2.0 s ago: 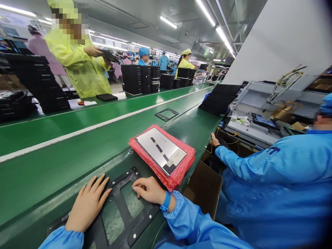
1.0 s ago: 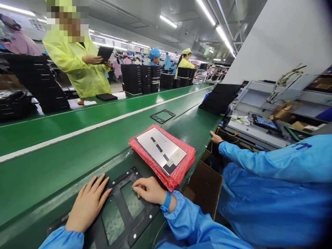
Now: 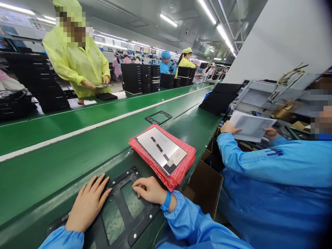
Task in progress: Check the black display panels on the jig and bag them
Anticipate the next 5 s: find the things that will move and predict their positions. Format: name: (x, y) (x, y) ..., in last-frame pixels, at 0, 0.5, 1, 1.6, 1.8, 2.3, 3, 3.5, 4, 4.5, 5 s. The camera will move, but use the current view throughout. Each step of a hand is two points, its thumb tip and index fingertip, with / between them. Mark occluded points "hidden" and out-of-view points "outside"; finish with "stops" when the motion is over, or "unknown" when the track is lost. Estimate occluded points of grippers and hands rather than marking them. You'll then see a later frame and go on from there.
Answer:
right hand: (134, 189)/(131, 188) (134, 188)/(131, 188) (134, 189)/(131, 188) (135, 189)/(132, 189) (135, 189)/(132, 189) (135, 190)/(132, 190) (134, 192)/(131, 191) (134, 192)/(130, 191) (134, 191)/(130, 190) (136, 195)/(131, 195) (175, 157)/(182, 154)

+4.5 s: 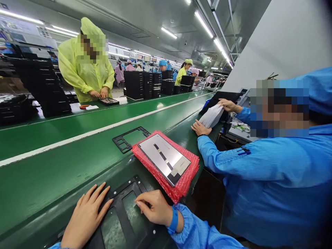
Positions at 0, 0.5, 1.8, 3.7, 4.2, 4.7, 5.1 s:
black display panel: (163, 157) (162, 157) (148, 206) (110, 203) (135, 161) (128, 190) (118, 225)
black plastic tablet frame: (132, 139) (132, 139) (132, 139) (77, 174) (90, 248) outside hidden
left hand: (110, 202)/(109, 187) (109, 201)/(108, 186) (91, 213)/(85, 177) (32, 193)/(45, 187) outside outside outside/(57, 247)
right hand: (139, 206)/(134, 206) (179, 165)/(186, 162) (168, 187)/(164, 183) (138, 194)/(134, 181) (149, 191)/(148, 175) unknown

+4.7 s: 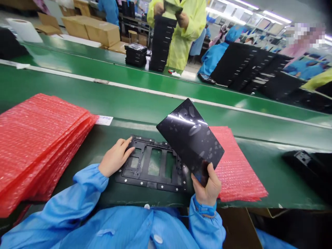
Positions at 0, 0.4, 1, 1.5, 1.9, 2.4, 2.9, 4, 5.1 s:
black display panel: (174, 149) (157, 161) (156, 162) (155, 162) (155, 162) (152, 162) (153, 160) (152, 159) (151, 146)
left hand: (134, 148)/(133, 139) (134, 148)/(141, 141) (135, 155)/(134, 145) (135, 155)/(132, 144) (134, 156)/(133, 147) (133, 154)/(134, 147) (133, 172)/(133, 146) (130, 146)/(134, 140) (134, 153)/(136, 148)

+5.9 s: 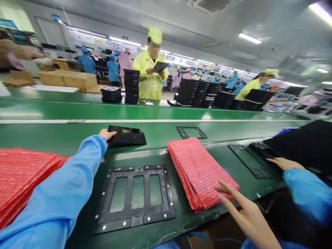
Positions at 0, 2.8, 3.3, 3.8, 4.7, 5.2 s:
black display panel: (127, 136) (97, 137) (97, 137) (97, 137) (97, 137) hidden
black display panel: hidden (142, 191) (140, 169) (142, 164) (145, 168) (153, 160)
black plastic tablet frame: (191, 132) (191, 132) (191, 132) (191, 132) (152, 136) (123, 155)
left hand: (118, 127)/(115, 127) (104, 175)/(96, 149) (130, 151)/(129, 154) unknown
right hand: (221, 195)/(218, 182) (159, 182)/(152, 169) (164, 171)/(153, 177) (165, 171)/(163, 164) (168, 171)/(166, 166) (173, 169)/(170, 164)

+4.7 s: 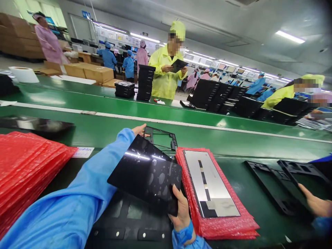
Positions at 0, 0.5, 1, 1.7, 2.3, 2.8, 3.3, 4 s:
black display panel: (147, 174) (157, 167) (179, 162) (137, 199) (136, 203) (136, 202) (137, 201) (138, 200)
black plastic tablet frame: (160, 139) (118, 166) (127, 200) hidden hidden hidden hidden hidden
left hand: (149, 127)/(149, 129) (109, 157)/(113, 149) (107, 188)/(111, 176) (107, 185)/(113, 171) (109, 191)/(111, 180) (109, 190)/(111, 180) (110, 190)/(112, 179) (110, 193)/(112, 180)
right hand: (172, 184)/(170, 177) (178, 183)/(175, 175) (193, 186)/(189, 177) (159, 202)/(170, 184) (157, 203)/(169, 184) (157, 203)/(169, 184) (157, 204)/(169, 185) (157, 203)/(169, 187)

